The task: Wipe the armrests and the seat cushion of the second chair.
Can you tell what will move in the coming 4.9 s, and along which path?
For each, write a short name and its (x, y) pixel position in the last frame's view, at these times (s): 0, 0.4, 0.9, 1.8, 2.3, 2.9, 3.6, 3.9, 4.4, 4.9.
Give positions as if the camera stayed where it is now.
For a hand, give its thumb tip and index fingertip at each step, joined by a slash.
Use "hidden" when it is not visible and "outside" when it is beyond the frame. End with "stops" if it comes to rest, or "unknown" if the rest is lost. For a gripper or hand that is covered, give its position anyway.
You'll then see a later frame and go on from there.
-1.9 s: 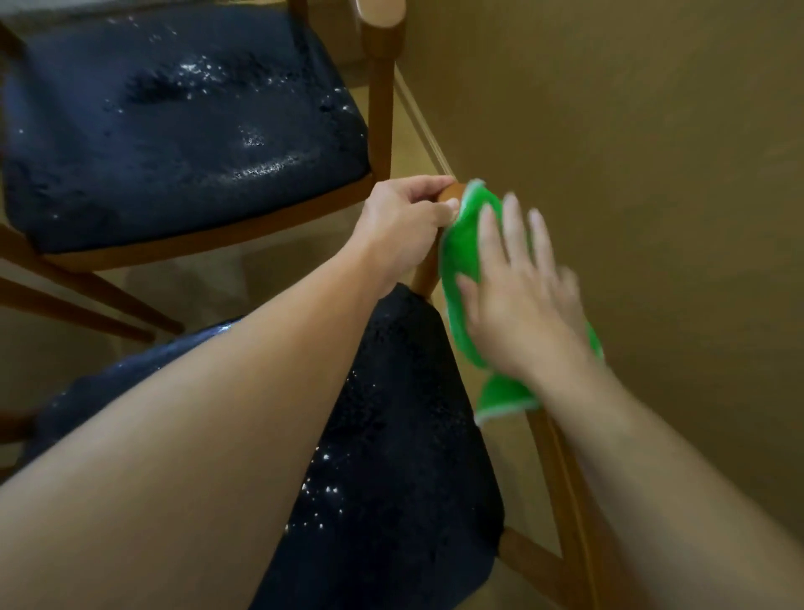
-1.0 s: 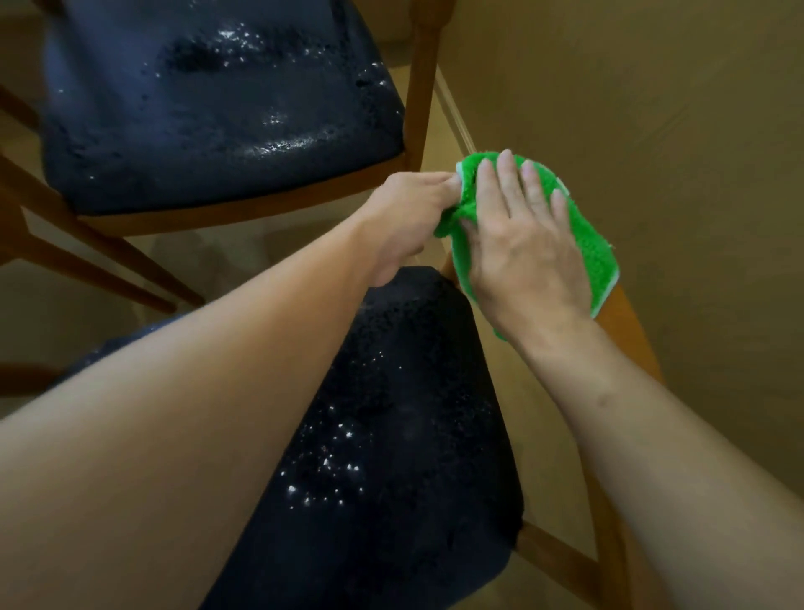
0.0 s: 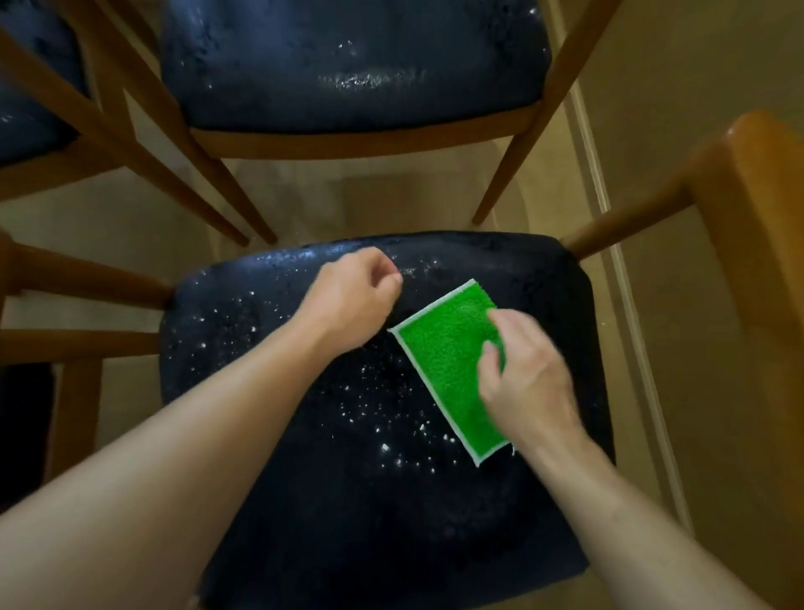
green cleaning cloth with white trim: (471, 367) (506, 295) (421, 403) (426, 277) (365, 419) (328, 525) (305, 480) (321, 313) (287, 485) (240, 384)
left hand: (395, 271)/(397, 274) (208, 290)/(169, 260) (207, 283)/(196, 328) (213, 297)/(205, 325) (221, 280)/(202, 309) (204, 267)/(188, 300) (200, 273)/(209, 281) outside outside outside
right hand: (486, 348)/(491, 310) (455, 293)/(477, 251) (390, 440)/(368, 390) (373, 269)/(381, 226) (334, 455)/(304, 426) (307, 569)/(275, 550) (273, 530)/(241, 482) (275, 336)/(270, 271) (264, 546)/(222, 517) (190, 441)/(169, 388)

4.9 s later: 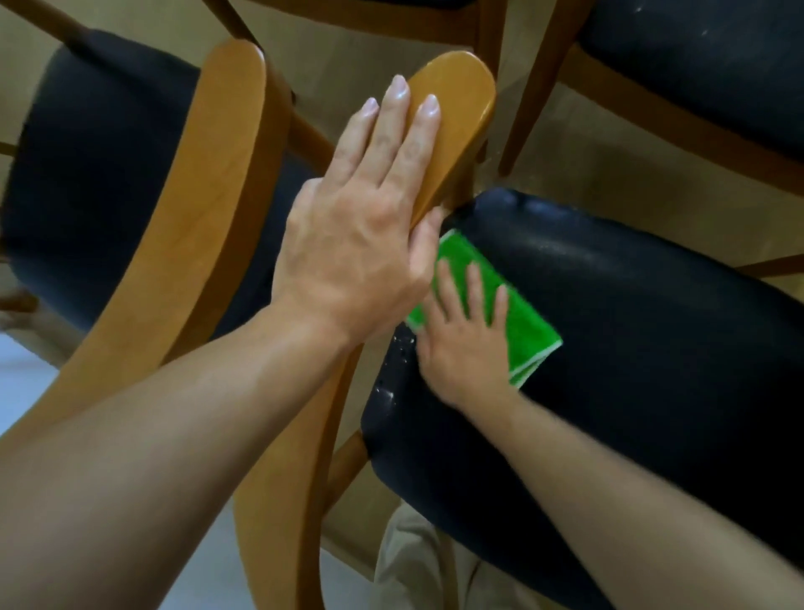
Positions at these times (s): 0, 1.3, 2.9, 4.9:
green cleaning cloth with white trim: (480, 314) (536, 256) (676, 299) hidden
right hand: (420, 331)/(426, 280) (481, 250)/(499, 211) (646, 249)/(672, 239) unknown

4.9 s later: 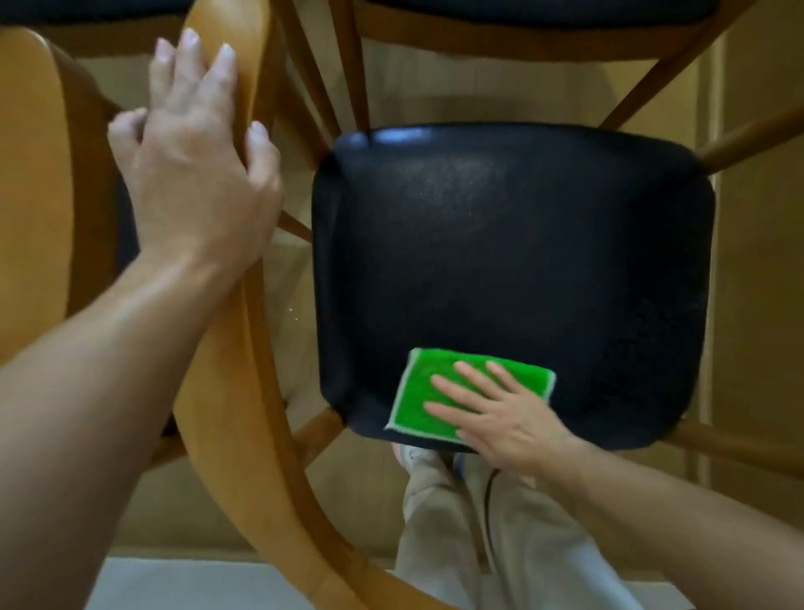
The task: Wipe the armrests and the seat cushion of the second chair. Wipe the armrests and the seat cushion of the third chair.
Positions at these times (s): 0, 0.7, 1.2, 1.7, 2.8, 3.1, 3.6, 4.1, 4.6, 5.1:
green cleaning cloth with white trim: hidden (482, 414) (595, 398) (686, 265) (677, 214) (601, 246) (722, 277) outside outside outside

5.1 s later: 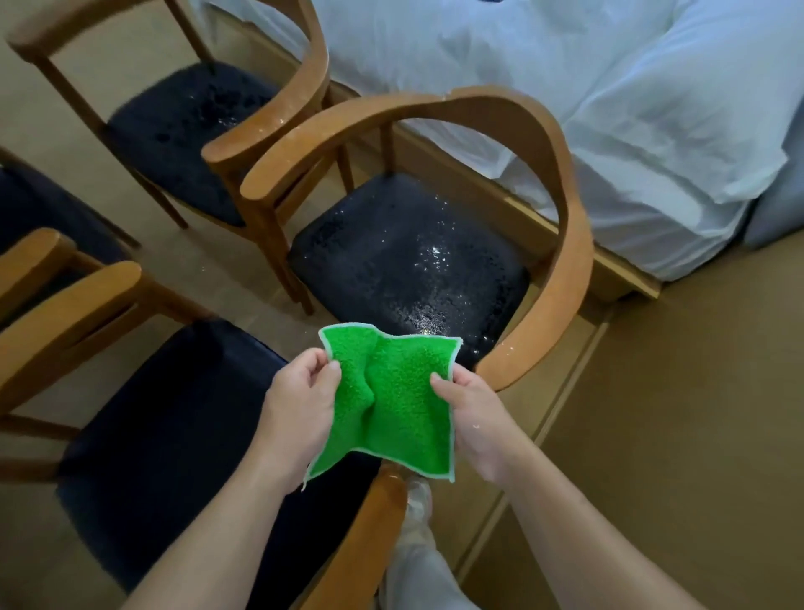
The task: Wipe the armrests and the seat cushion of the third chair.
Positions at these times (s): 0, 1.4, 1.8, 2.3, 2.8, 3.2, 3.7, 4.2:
green cleaning cloth with white trim: (387, 400) (433, 250) (426, 264) (417, 244) (442, 226) (427, 269) (367, 221) (383, 200)
left hand: (338, 361)/(341, 381) (385, 260)/(388, 254) (353, 276)/(318, 274) (363, 271)/(319, 276) stops
right hand: (431, 377)/(409, 371) (458, 222)/(444, 224) (392, 279)/(403, 254) (391, 259)/(388, 237) (416, 218)/(428, 198) (410, 282)/(400, 257) (336, 224)/(339, 203) (354, 200)/(357, 188)

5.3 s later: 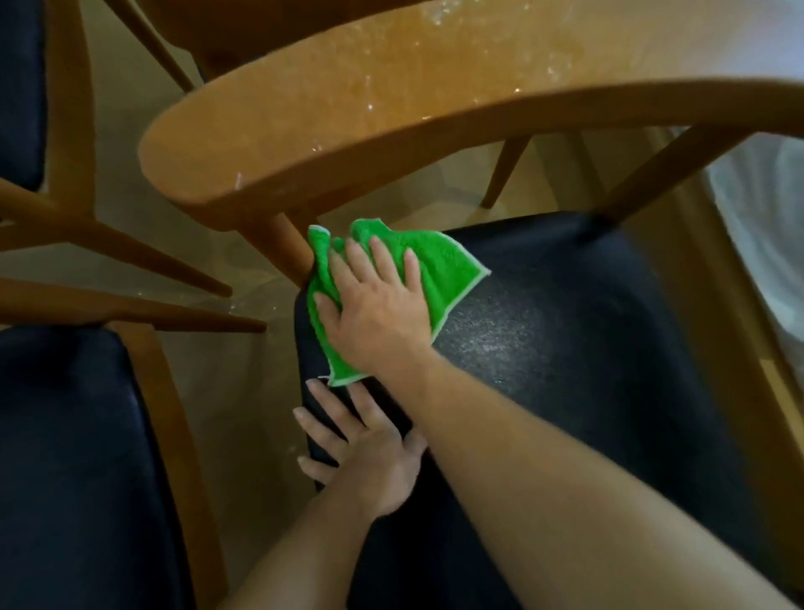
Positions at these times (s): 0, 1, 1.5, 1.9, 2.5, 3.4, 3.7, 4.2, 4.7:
green cleaning cloth with white trim: (383, 292) (623, 294) (600, 472) (486, 385) (385, 349) (396, 497) outside outside outside
left hand: (409, 413)/(332, 380) (428, 414)/(343, 369) (386, 442)/(316, 385) (313, 508)/(334, 507) (259, 500)/(330, 500) (245, 562)/(303, 575) (304, 573)/(336, 587) outside (365, 462)/(314, 478)
right hand: (318, 288)/(336, 242) (603, 279)/(626, 241) (516, 476)/(540, 414) (405, 403)/(418, 339) (311, 373)/(305, 321) (345, 580)/(308, 529) outside outside outside/(566, 551)

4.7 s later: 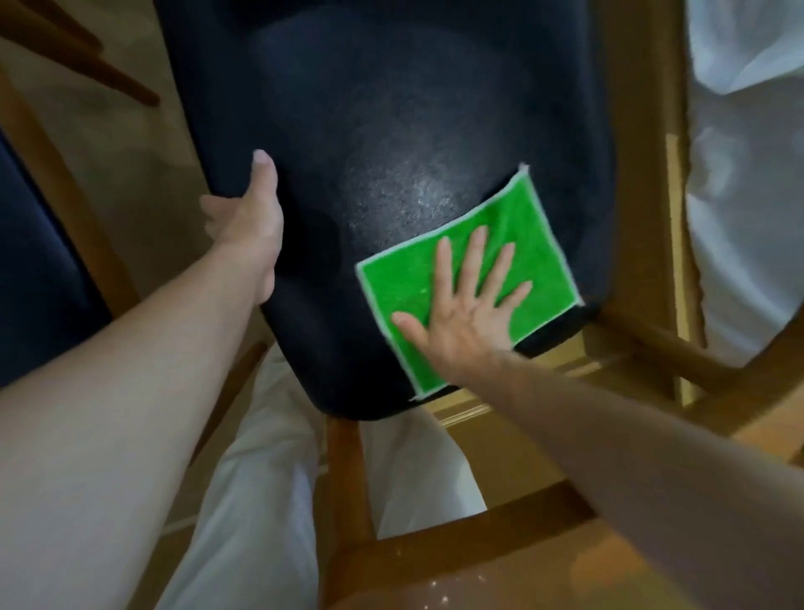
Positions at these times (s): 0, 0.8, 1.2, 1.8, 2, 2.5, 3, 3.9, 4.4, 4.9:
green cleaning cloth with white trim: (467, 287) (471, 313) (680, 258) outside (477, 583) (441, 562) (460, 563) (607, 496) (610, 491) outside
left hand: (254, 147)/(213, 196) (327, 158)/(198, 106) (428, 388)/(369, 327) (374, 545)/(403, 551) (351, 587)/(364, 576) (316, 594)/(325, 597) (323, 603)/(317, 599) (356, 594)/(363, 519) outside/(379, 509) (751, 485)/(705, 425)
right hand: (394, 308)/(450, 239) (474, 280)/(499, 278) (796, 276)/(697, 240) outside/(434, 584) (408, 600)/(453, 499) (358, 580)/(407, 487) (379, 565)/(448, 489) (643, 463)/(733, 484) (674, 494)/(707, 493) outside

